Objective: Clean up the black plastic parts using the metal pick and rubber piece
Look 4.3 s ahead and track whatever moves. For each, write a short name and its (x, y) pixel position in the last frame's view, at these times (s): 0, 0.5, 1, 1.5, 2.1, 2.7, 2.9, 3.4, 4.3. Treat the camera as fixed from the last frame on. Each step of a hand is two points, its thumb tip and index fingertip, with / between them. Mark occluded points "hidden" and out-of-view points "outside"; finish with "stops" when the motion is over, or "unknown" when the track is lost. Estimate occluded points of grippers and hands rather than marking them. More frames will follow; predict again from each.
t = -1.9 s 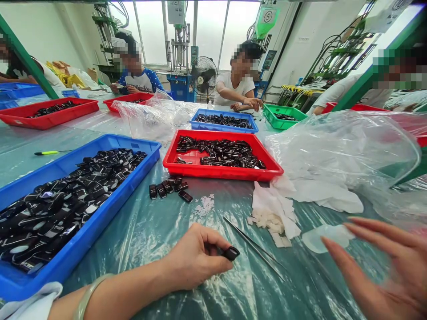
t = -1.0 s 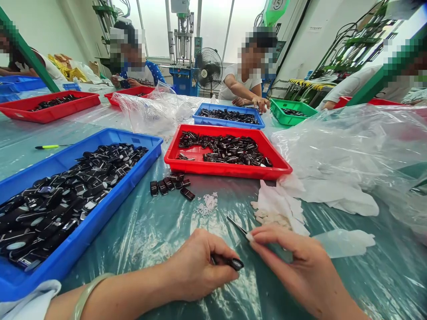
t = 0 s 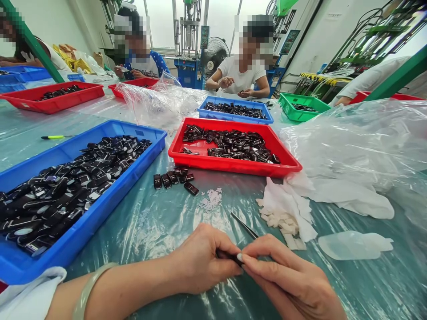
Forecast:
left hand: (243, 270)/(249, 277) (243, 269)/(246, 279) (242, 270)/(241, 276) (235, 270)/(237, 278) (236, 271)/(241, 276) (236, 272)/(244, 279) (236, 272)/(245, 279) (238, 271)/(247, 278) (242, 271)/(248, 276)
right hand: (253, 267)/(236, 259) (252, 271)/(234, 267) (253, 244)/(243, 246) (217, 204)/(218, 198) (249, 243)/(249, 253) (252, 265)/(244, 267) (251, 269)/(242, 269) (249, 269)/(240, 264) (251, 268)/(238, 262)

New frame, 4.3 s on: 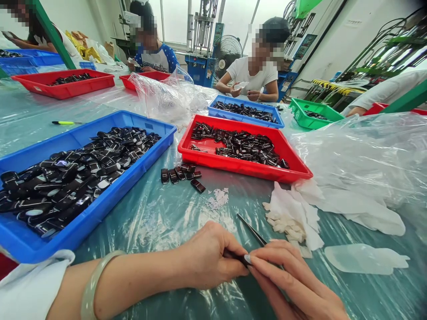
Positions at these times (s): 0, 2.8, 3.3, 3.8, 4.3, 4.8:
metal tweezers: (254, 231) (254, 231) (254, 231) (254, 231) (274, 245) (263, 240)
small black plastic part: (198, 186) (198, 188) (199, 183) (239, 237) (241, 241) (241, 240)
left hand: (250, 273)/(254, 278) (195, 191)/(207, 188) (204, 189)/(206, 189) (248, 228)/(239, 233) (248, 225)/(240, 240) (246, 220)/(245, 242)

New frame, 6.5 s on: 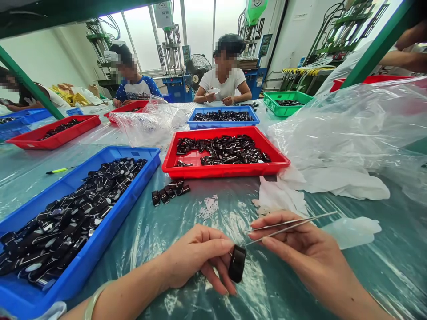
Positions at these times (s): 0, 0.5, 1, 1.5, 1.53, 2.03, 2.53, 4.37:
metal tweezers: (291, 226) (290, 227) (287, 230) (287, 230) (287, 230) (286, 232) (286, 233) (320, 260)
small black plastic part: (237, 264) (238, 266) (239, 271) (240, 273) stops
left hand: (235, 241)/(241, 262) (242, 259)/(243, 261) (245, 274)/(249, 272) (242, 275)/(252, 276) (242, 275)/(252, 277) (244, 278)/(253, 282) (242, 279)/(253, 280) (241, 277)/(248, 289)
right hand: (260, 233)/(262, 223) (262, 234)/(263, 223) (262, 238)/(261, 227) (265, 240)/(264, 229) (266, 241)/(264, 230) (264, 242)/(264, 232) (264, 245)/(262, 234) (268, 266)/(277, 258)

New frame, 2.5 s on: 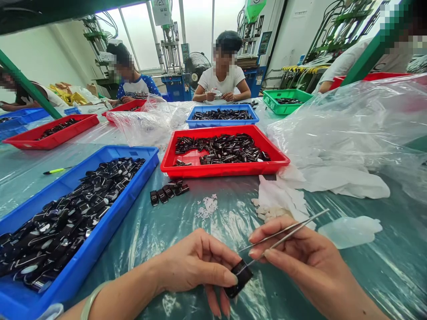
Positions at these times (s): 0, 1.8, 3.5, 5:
metal tweezers: (286, 233) (320, 260) (325, 258) (276, 227)
left hand: (241, 280)/(252, 281) (240, 279)/(246, 290) (240, 279)/(249, 284) (243, 298)/(250, 267)
right hand: (263, 246)/(261, 235) (267, 267)/(276, 260) (278, 256)/(289, 257) (260, 234)/(259, 230)

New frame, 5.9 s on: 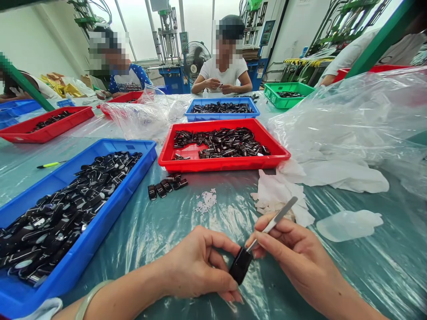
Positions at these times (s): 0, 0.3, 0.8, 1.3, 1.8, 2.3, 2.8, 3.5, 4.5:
metal tweezers: (272, 224) (272, 224) (272, 224) (272, 224) (286, 218) (251, 242) (258, 247) stops
small black plastic part: (240, 265) (240, 266) (240, 267) (240, 267) (241, 268) (240, 270) (243, 279) (239, 268) (238, 264)
small white oval rubber piece: hidden hidden hidden hidden hidden (244, 258) (248, 263) (252, 266) (243, 259)
left hand: (240, 293)/(250, 262) (240, 292)/(250, 264) (241, 292)/(249, 264) (241, 293)/(248, 261) (241, 295)/(249, 268) (246, 288)/(250, 269) (246, 287)/(255, 275) (245, 284)/(249, 267) (241, 282)/(246, 268)
right hand: (255, 232)/(254, 229) (254, 230)/(253, 228) (255, 231)/(254, 230) (254, 231)/(253, 230) (274, 219)/(269, 216) (255, 243)/(254, 242) (258, 268)/(234, 262) (258, 271)/(253, 268) (253, 271)/(247, 276)

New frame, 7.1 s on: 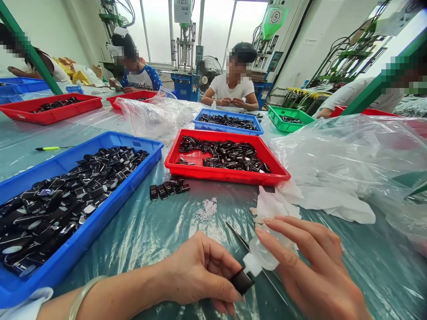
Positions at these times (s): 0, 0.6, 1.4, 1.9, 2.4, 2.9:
translucent squeeze bottle: (266, 250) (269, 254) (272, 260) (272, 260) (271, 260) (269, 255)
small black plastic part: (242, 282) (242, 283) (243, 286) (243, 287) (243, 288) (244, 292)
left hand: (245, 302)/(248, 289) (247, 303)/(248, 288) (247, 307)/(250, 292) (246, 307)/(252, 294) (246, 309)/(253, 298) (247, 313)/(252, 302)
right hand: (284, 240)/(258, 235) (287, 246)/(260, 238) (288, 250)/(262, 244) (289, 256)/(264, 246) (290, 257)/(263, 246) (283, 254)/(260, 243)

